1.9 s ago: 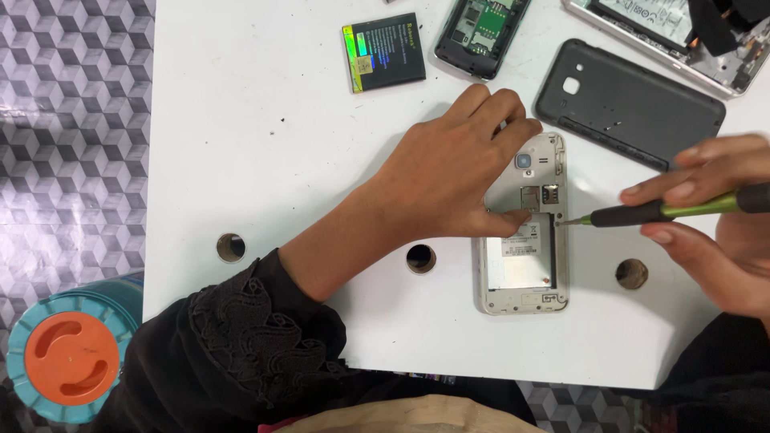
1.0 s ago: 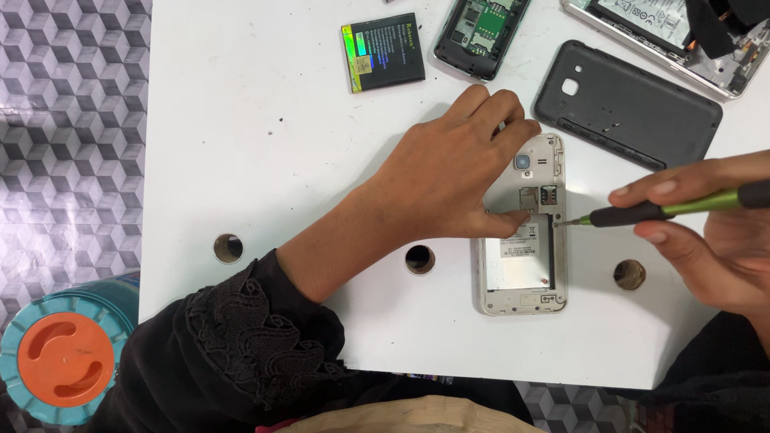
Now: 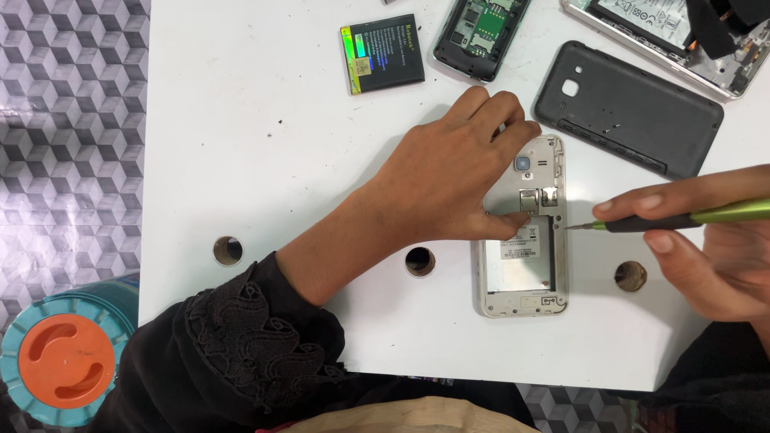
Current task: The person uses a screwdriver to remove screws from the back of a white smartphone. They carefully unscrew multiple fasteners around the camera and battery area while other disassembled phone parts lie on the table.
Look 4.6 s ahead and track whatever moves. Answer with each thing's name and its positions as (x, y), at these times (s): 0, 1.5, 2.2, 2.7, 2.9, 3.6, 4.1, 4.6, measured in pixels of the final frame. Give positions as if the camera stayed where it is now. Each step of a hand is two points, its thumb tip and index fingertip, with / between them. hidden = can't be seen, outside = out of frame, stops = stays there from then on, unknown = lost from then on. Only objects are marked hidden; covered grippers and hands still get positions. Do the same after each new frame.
green and black screwdriver: (688, 220) (669, 236) (659, 227) (678, 233) (690, 225) (608, 244) (596, 250) (606, 250)
right hand: (650, 231)/(651, 198) (643, 242)/(644, 221) (617, 237)/(622, 220) (647, 239)/(652, 225) (662, 237)/(657, 217) (608, 245)/(555, 219) (592, 237)/(563, 217) (587, 238)/(568, 218)

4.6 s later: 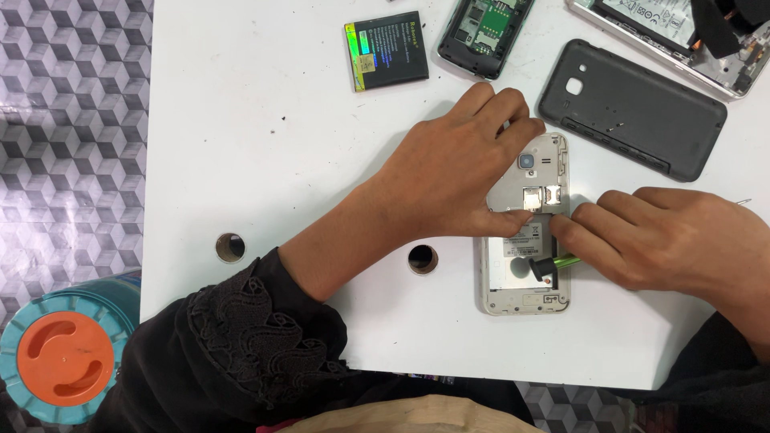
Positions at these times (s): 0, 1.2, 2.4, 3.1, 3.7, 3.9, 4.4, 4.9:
green and black screwdriver: (608, 248) (616, 255) (717, 188) (686, 237) (630, 293) (627, 290) (687, 287) (699, 272)
right hand: (589, 236)/(570, 216) (591, 241)/(574, 217) (703, 194)/(675, 188) (689, 258)/(656, 230) (602, 277)/(582, 267) (602, 273)/(587, 263) (618, 260)/(604, 260) (638, 245)/(624, 256)

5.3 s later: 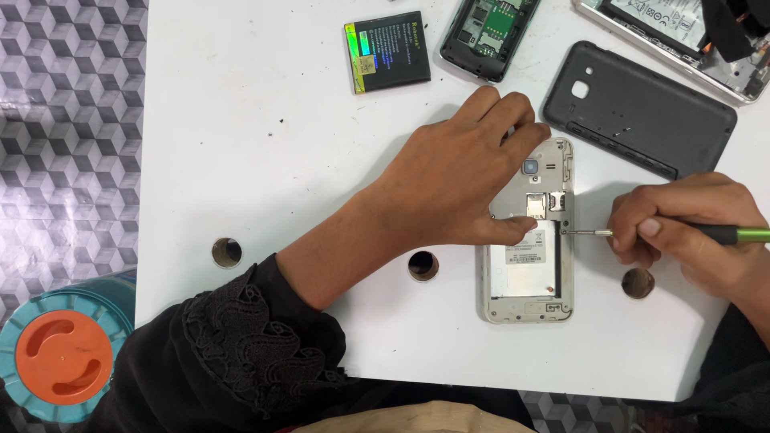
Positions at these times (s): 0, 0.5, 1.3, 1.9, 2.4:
green and black screwdriver: (716, 233) (647, 303) (745, 205) (731, 200) (731, 198)
white smartphone with open back: (528, 231) (528, 231) (525, 231) (507, 232) (503, 233)
left hand: (526, 222)/(534, 126) (520, 222)/(530, 130) (553, 233)/(541, 232) (547, 233)/(509, 232) (553, 235)/(512, 234)
right hand: (646, 228)/(631, 243) (597, 292)/(602, 266) (702, 150)/(678, 144) (688, 148)/(668, 145) (685, 152)/(668, 152)

